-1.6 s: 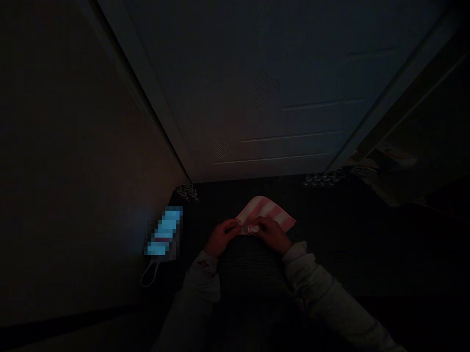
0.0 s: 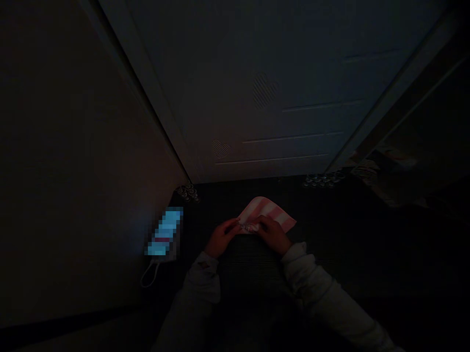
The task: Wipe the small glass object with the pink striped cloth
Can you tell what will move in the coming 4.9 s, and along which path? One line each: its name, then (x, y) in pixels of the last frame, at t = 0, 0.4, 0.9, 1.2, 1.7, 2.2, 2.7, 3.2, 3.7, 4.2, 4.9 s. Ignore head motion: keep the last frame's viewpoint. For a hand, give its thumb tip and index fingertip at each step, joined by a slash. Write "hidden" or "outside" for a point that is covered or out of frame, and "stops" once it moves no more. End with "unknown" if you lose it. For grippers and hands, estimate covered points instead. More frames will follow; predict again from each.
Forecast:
left hand: (239, 228)/(241, 219) (239, 229)/(241, 220) (233, 220)/(239, 222) (238, 219)/(241, 224) (239, 222)/(241, 221) (238, 224)/(240, 218) (238, 225)/(240, 219) (238, 227)/(240, 221) (238, 226)/(237, 216) stops

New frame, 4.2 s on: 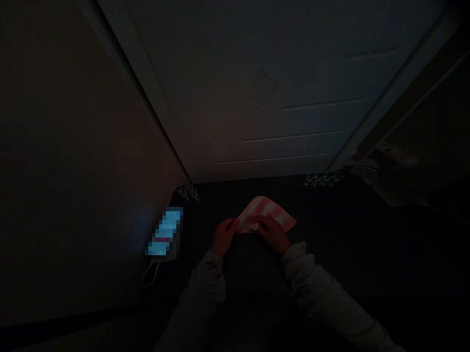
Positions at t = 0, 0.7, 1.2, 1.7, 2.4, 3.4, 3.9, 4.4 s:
pink and white striped cloth: (266, 212) (266, 211) (266, 212) (265, 212) (266, 212) (249, 163) (251, 148) (252, 134)
small clear glass object: (247, 226) (247, 227) (247, 227) (247, 227) (247, 227) (244, 154) (249, 138) (236, 136)
left hand: (238, 221)/(242, 225) (238, 222)/(240, 223) (238, 223)/(240, 221) (238, 223)/(240, 221) (238, 224)/(240, 219) (236, 151)/(236, 147) (241, 136)/(239, 134) (224, 135)/(223, 135)
right hand: (255, 226)/(250, 224) (254, 227)/(250, 223) (254, 227)/(250, 223) (255, 228)/(250, 223) (254, 227)/(251, 223) (251, 153)/(252, 153) (253, 139)/(254, 138) (257, 128)/(247, 136)

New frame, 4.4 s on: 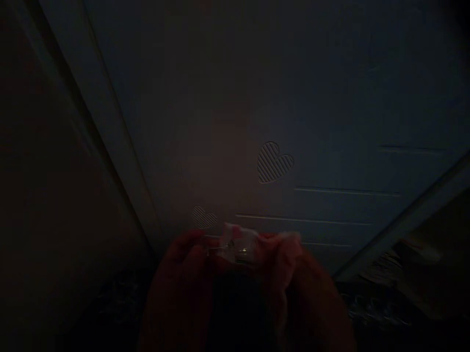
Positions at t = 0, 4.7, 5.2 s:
small clear glass object: (229, 251) (266, 263) (273, 262)
left hand: (203, 246)/(203, 237) (248, 304)/(261, 277) unknown
right hand: (278, 245)/(254, 248) (276, 276)/(264, 311) unknown

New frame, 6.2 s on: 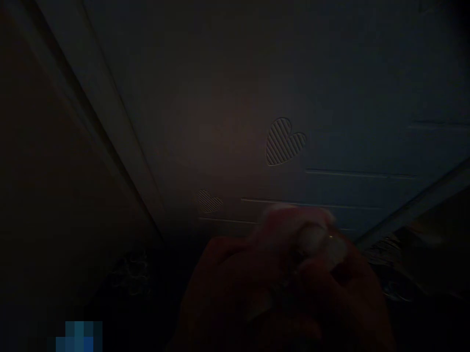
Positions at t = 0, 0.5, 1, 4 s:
pink and white striped cloth: (290, 237) (295, 235) (300, 233) (292, 252)
small clear glass object: (304, 248) (302, 247) (297, 252) (262, 255)
left hand: (326, 319)/(317, 276) (292, 301)/(289, 261) (281, 283)/(289, 244) unknown

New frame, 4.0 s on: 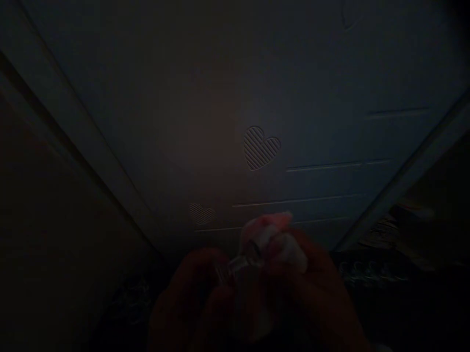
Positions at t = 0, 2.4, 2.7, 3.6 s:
small clear glass object: (242, 262) (242, 261) (254, 263) (261, 260)
right hand: (261, 263)/(257, 258) (262, 267)/(263, 269) (267, 263)/(268, 269) (274, 254)/(272, 249)

